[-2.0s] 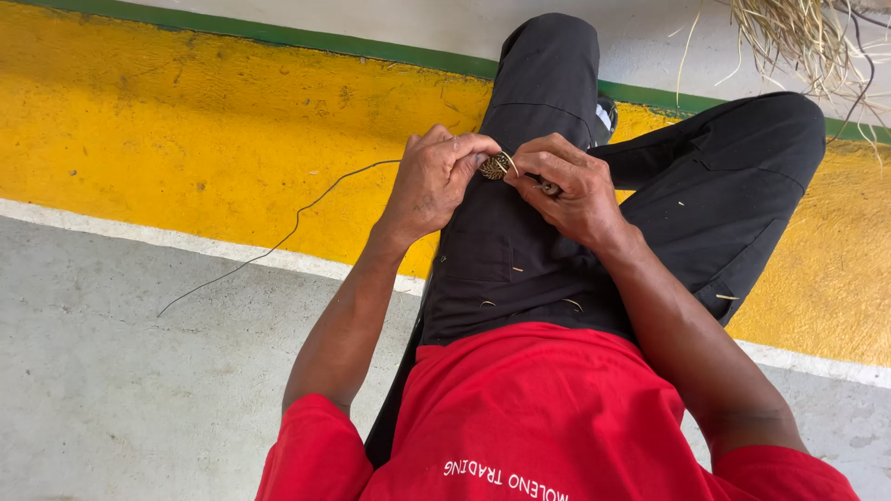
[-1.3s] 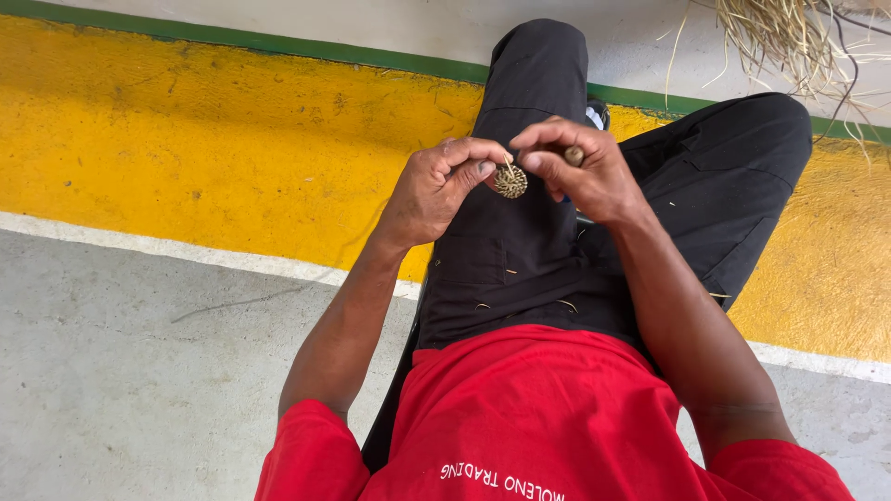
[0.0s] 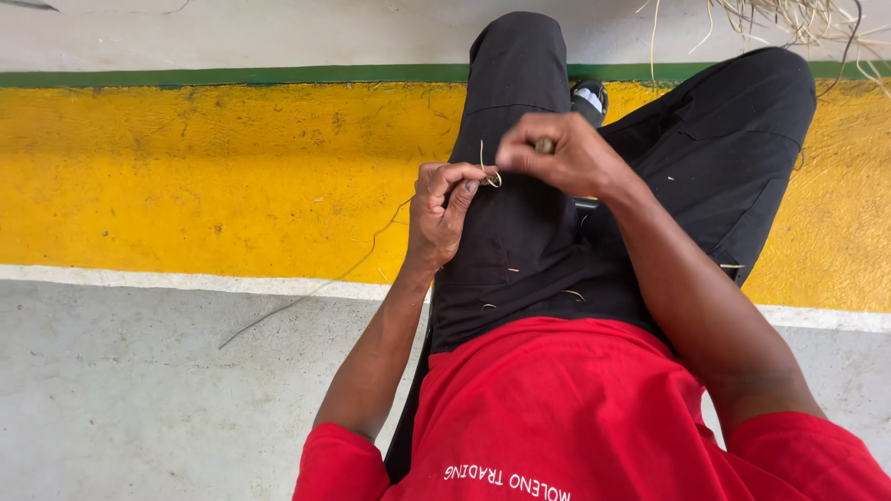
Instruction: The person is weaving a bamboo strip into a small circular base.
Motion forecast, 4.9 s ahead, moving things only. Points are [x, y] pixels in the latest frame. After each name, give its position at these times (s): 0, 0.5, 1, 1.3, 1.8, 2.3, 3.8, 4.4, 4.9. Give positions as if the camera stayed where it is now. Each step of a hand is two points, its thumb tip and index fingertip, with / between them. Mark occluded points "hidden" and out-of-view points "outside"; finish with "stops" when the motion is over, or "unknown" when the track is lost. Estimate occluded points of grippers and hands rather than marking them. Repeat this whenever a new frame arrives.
small round woven base with trailing strips: [489, 177] [504, 196] [481, 176] [487, 180] [491, 184] [493, 184] [472, 181] [480, 189] [471, 181]
awl with wooden and blue handle: [543, 145] [504, 135] [571, 173] [550, 179] [547, 179] [546, 181] [519, 190] stops
left hand: [478, 181]/[484, 174] [488, 191]/[492, 184] [469, 170]/[471, 159] [480, 170]/[484, 163] [482, 171]/[488, 165] [484, 172]/[490, 165] [439, 206]/[426, 201] [438, 192]/[438, 187] [456, 180]/[457, 177]
right hand: [505, 159]/[504, 157] [467, 114]/[497, 123] [533, 174]/[511, 181] [502, 186]/[501, 175] [506, 183]/[506, 171] [504, 183]/[504, 171] [489, 183]/[484, 171] [489, 199]/[477, 172] [489, 187]/[480, 173]

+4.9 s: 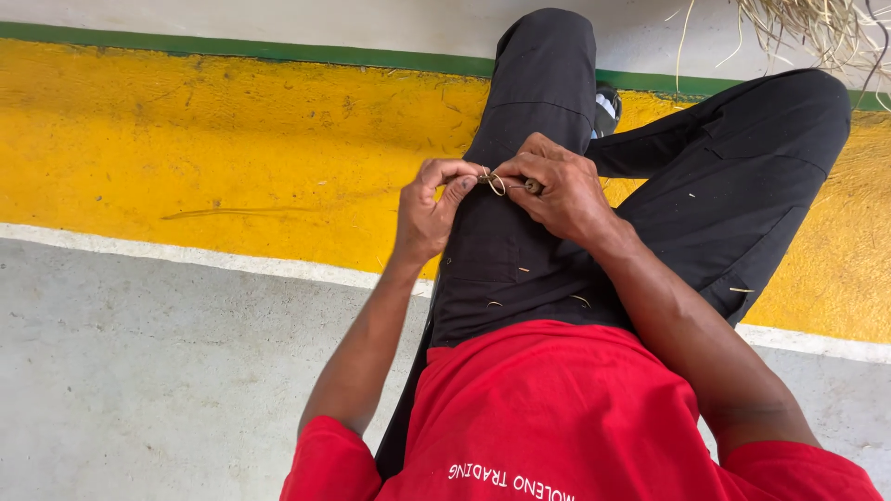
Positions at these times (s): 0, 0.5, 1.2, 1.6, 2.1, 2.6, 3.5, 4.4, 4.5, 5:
small round woven base with trailing strips: [489, 178] [498, 194] [489, 182] [499, 190] [492, 187] [493, 184] [519, 161] [509, 154] [501, 151] [526, 163]
awl with wooden and blue handle: [533, 186] [521, 151] [528, 143] [515, 135] [508, 158] [505, 157] [581, 162] [564, 243] [543, 248] [565, 205]
left hand: [474, 176]/[475, 174] [486, 181]/[484, 173] [485, 186]/[483, 174] [497, 195]/[494, 185] [491, 190]/[488, 182] [485, 181]/[478, 176] [475, 159]/[463, 156] [509, 160]/[513, 151] [502, 156]/[507, 147] [526, 173]/[528, 155]
right hand: [506, 185]/[498, 171] [490, 158]/[484, 150] [496, 160]/[493, 147] [488, 143]/[492, 132] [494, 165]/[493, 150] [476, 149]/[502, 152] [539, 153]/[531, 156] [538, 239]/[532, 211] [533, 272]/[531, 221] [557, 213]/[553, 172]

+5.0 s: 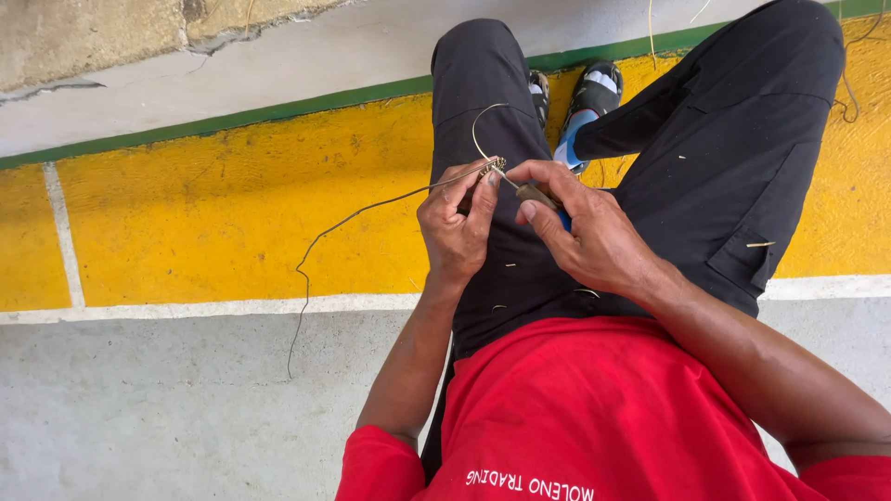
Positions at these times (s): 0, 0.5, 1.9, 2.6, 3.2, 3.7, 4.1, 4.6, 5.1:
small round woven base with trailing strips: [491, 167] [496, 172] [499, 186] [501, 185] [491, 179] [496, 179] [498, 181] [491, 171] [493, 174]
awl with wooden and blue handle: [535, 199] [539, 207] [540, 206] [539, 210] [527, 202] [533, 207] [533, 208] [584, 151] [582, 153]
left hand: [494, 176]/[492, 159] [494, 186]/[494, 165] [503, 195]/[503, 177] [501, 192]/[502, 175] [501, 187]/[497, 175] [500, 185]/[499, 174] [500, 187]/[501, 177] [495, 177]/[499, 164] [502, 180]/[501, 156]
right hand: [528, 209]/[515, 170] [530, 217]/[518, 178] [532, 213]/[514, 188] [533, 223]/[518, 184] [529, 203]/[508, 182] [521, 218]/[508, 179] [521, 217]/[511, 182] [555, 155]/[559, 149] [531, 162]/[530, 146]

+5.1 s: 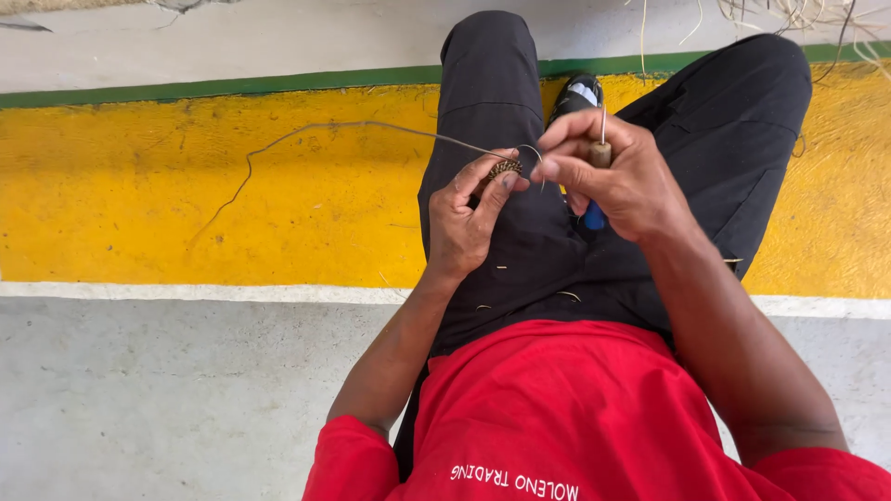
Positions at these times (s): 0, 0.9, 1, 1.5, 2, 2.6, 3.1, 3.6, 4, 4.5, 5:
small round woven base with trailing strips: [504, 170] [507, 167] [506, 167] [507, 165] [505, 166] [491, 175] [476, 167] [471, 179] [465, 179] [455, 182] [456, 181]
awl with wooden and blue handle: [599, 157] [569, 168] [568, 168] [564, 173] [556, 174] [540, 156] [536, 165] [516, 185] [508, 188] stops
left hand: [513, 177]/[514, 153] [516, 174]/[510, 142] [516, 174]/[510, 141] [517, 176]/[510, 143] [516, 175]/[508, 142] [491, 184]/[493, 148] [481, 174]/[470, 133] [430, 196]/[410, 190] [432, 174]/[407, 188] [443, 163]/[414, 174] [451, 171]/[428, 177]
right hand: [547, 161]/[547, 145] [521, 152]/[530, 149] [523, 151]/[531, 150] [525, 150]/[534, 152] [517, 149]/[532, 149] [499, 162]/[491, 159] [491, 183]/[491, 165] [496, 186]/[487, 170] [476, 190]/[480, 177] [467, 188]/[473, 177] [467, 188]/[475, 177]

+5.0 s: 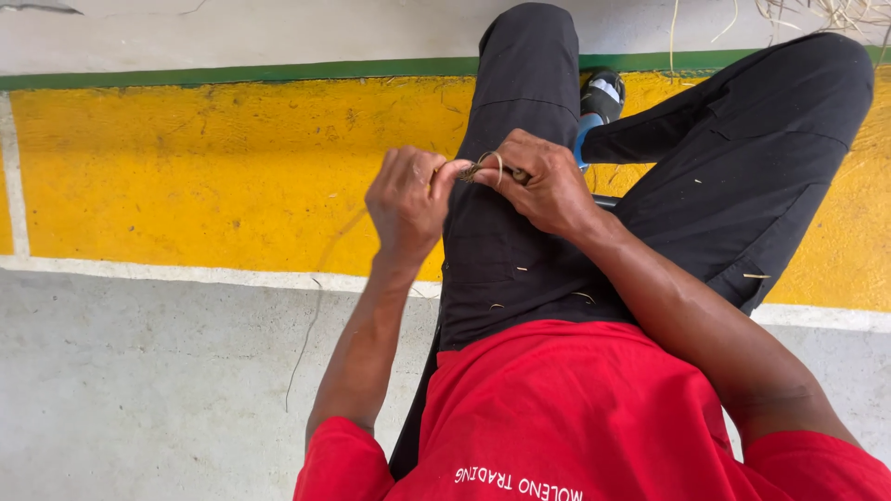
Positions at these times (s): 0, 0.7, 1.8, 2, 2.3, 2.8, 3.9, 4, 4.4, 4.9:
small round woven base with trailing strips: [469, 171] [480, 165] [491, 172] [488, 172] [491, 170] [492, 171] [473, 165] [474, 167] [490, 161] [478, 170]
awl with wooden and blue handle: [519, 175] [526, 170] [540, 177] [537, 185] [536, 180] [543, 146] [506, 142] [510, 144] [526, 133] [528, 158]
left hand: [465, 160]/[440, 166] [471, 167]/[477, 154] [483, 170]/[490, 157] [480, 169]/[489, 147] [480, 170]/[492, 152] [484, 177]/[497, 165] [460, 164]/[467, 161] [460, 166]/[468, 158] [480, 164]/[484, 159] [475, 163]/[483, 153]
right hand: [480, 179]/[488, 168] [488, 174]/[489, 160] [501, 186]/[509, 172] [513, 190]/[512, 180] [510, 182]/[516, 173] [503, 155]/[502, 146] [475, 143]/[475, 138] [478, 143]/[480, 139] [490, 135]/[497, 145] [490, 184]/[474, 172]

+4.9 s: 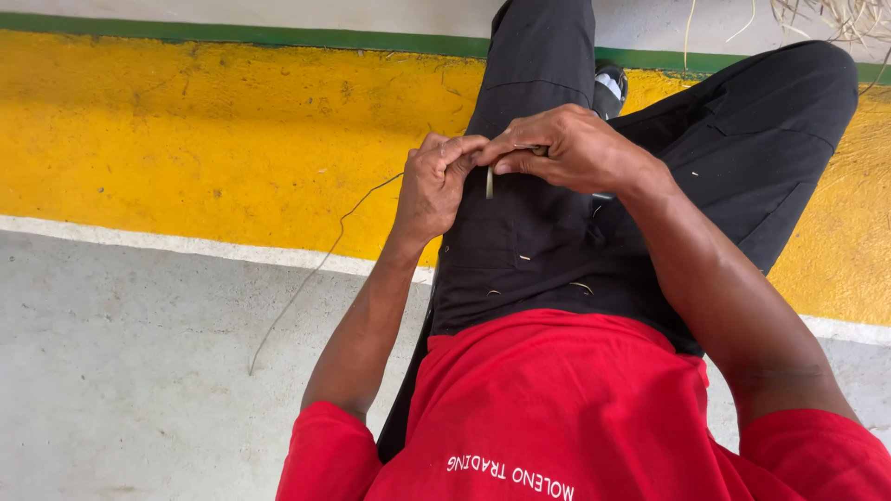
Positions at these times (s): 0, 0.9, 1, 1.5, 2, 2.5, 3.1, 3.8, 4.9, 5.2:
awl with wooden and blue handle: [537, 149] [527, 167] [524, 166] [531, 133] [528, 141] [546, 139] [541, 160] [538, 172] [533, 126] [527, 146]
right hand: [497, 173]/[482, 160] [508, 168]/[511, 155] [504, 164]/[507, 152] [498, 145]/[488, 134] [492, 142]/[489, 134] [507, 145]/[509, 148] [503, 170]/[508, 154] [502, 169]/[511, 158] [497, 135]/[498, 130] [495, 151]/[495, 142]

